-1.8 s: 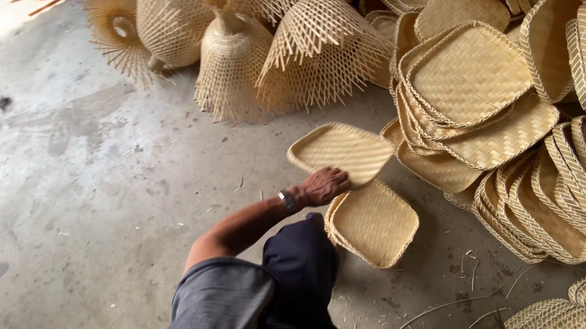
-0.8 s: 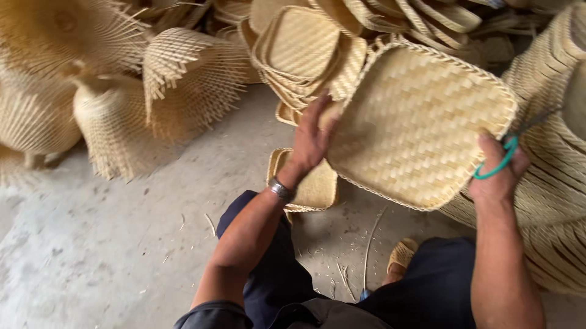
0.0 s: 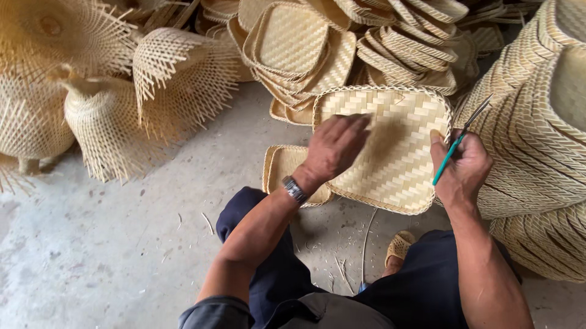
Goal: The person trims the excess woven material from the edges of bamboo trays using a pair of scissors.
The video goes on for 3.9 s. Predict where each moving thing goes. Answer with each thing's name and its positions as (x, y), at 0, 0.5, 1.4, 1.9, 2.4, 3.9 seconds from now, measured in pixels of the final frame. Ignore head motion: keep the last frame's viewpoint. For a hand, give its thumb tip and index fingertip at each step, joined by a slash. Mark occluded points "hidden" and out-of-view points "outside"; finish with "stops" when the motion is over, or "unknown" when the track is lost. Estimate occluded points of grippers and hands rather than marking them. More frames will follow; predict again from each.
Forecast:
square woven bamboo tray: (383, 149) (360, 160) (356, 159) (355, 162) (353, 161) (352, 155)
green-handled scissors: (461, 137) (432, 147) (430, 147) (426, 151) (423, 150) (417, 151)
left hand: (367, 134)/(368, 112) (373, 123)/(374, 99) (374, 123)/(359, 99) (368, 115)/(356, 102) (366, 116)/(358, 105) (353, 114)/(348, 123)
right hand: (434, 137)/(443, 152) (404, 150)/(419, 153) (406, 147)/(417, 152) (405, 149)/(421, 165) (404, 146)/(416, 160) (402, 147)/(415, 161)

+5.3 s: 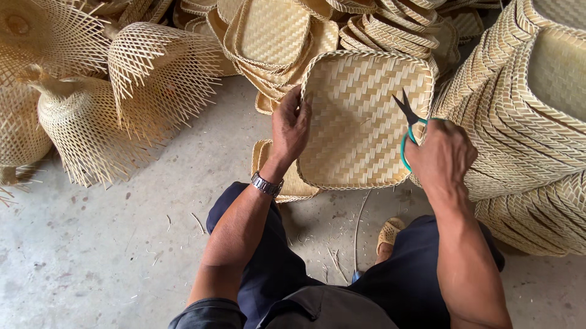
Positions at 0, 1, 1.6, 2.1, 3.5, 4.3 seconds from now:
square woven bamboo tray: (364, 121) (371, 124) (379, 90) (365, 97) (353, 130) (367, 98)
green-handled scissors: (412, 119) (399, 120) (505, 109) (468, 111) (443, 128) (377, 153)
left hand: (310, 99)/(312, 92) (318, 105)/(314, 91) (314, 121)/(316, 103) (287, 98)/(283, 82) (308, 93)/(290, 67) (309, 92)/(303, 81)
right hand: (410, 135)/(428, 138) (398, 124)/(406, 130) (510, 101)/(471, 103) (442, 117)/(443, 116) (418, 134)/(422, 132) (384, 158)/(393, 165)

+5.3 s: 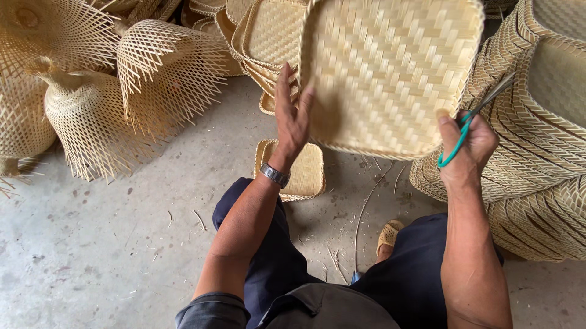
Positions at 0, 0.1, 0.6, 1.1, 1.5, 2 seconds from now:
square woven bamboo tray: (389, 73) (386, 90) (374, 82) (383, 88) (372, 101) (375, 108)
green-handled scissors: (470, 117) (475, 120) (487, 119) (488, 119) (457, 111) (454, 110)
left hand: (309, 88)/(285, 64) (345, 128)/(317, 75) (317, 103)/(324, 91) (303, 97)/(312, 85) (304, 99)/(312, 90) (308, 101)/(316, 93)
right hand: (441, 120)/(449, 135) (449, 120)/(455, 131) (468, 112)/(463, 120) (462, 111)/(466, 121) (467, 132)/(477, 130) (469, 130)/(477, 130)

